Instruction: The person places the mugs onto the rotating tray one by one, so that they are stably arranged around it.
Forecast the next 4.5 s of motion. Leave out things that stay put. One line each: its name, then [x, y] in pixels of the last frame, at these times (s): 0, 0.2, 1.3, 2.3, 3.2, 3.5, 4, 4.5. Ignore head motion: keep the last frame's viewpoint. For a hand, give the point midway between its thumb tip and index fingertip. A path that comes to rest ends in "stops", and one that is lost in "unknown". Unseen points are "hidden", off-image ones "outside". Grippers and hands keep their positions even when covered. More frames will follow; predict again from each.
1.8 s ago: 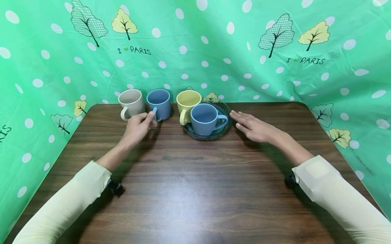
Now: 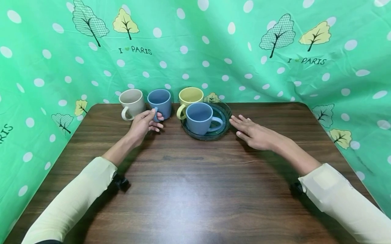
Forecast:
right hand: [240, 127] [240, 128] [237, 133] [239, 128] [241, 114] [239, 112] unknown

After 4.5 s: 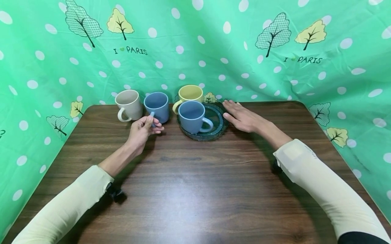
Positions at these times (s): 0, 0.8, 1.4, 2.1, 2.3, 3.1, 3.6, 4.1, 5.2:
left hand: [160, 119] [161, 120] [160, 121] [159, 124] [159, 124] [158, 125] [158, 125] [158, 126] [162, 126]
right hand: [230, 108] [228, 106] [231, 108] [235, 113] [235, 114] [236, 121] unknown

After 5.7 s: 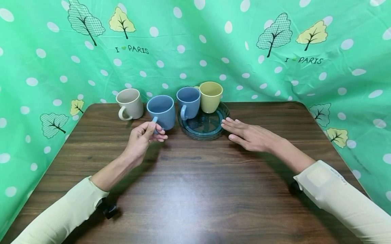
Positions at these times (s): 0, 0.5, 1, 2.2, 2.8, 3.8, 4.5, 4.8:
blue mug: [161, 112] [163, 113] [166, 113] [178, 110] [184, 111] [191, 112] stops
left hand: [163, 125] [164, 127] [166, 128] [178, 126] [185, 126] [197, 126] [201, 126] [203, 125]

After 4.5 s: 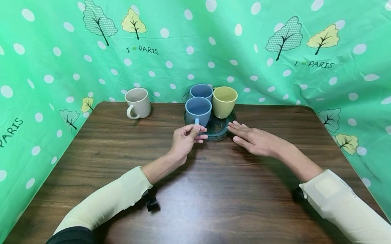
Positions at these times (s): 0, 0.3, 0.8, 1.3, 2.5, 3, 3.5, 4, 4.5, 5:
left hand: [208, 127] [209, 126] [209, 125] [209, 125] [199, 124] [190, 123] [182, 120] [176, 120] [167, 118] [158, 118]

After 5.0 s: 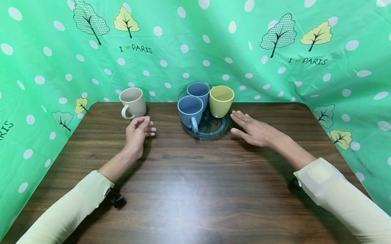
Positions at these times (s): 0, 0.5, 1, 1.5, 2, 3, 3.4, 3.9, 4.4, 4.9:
left hand: [154, 118] [146, 116] [140, 116] [137, 116] [131, 115] [126, 114] [126, 113] [127, 111] [132, 109] [133, 109]

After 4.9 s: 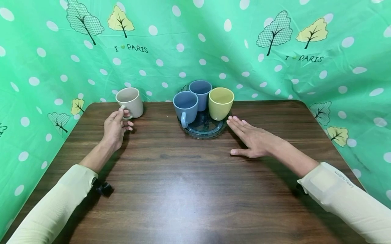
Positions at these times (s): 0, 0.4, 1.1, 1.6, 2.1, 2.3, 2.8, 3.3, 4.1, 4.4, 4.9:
beige mug: [129, 102] [129, 102] [129, 103] [129, 102] [128, 103] [129, 103] [129, 103] [131, 104] [134, 108] [135, 109] [137, 110]
left hand: [130, 109] [129, 109] [130, 108] [131, 109] [132, 110] [132, 111] [132, 111] [134, 113] [137, 119] [137, 121] [137, 123]

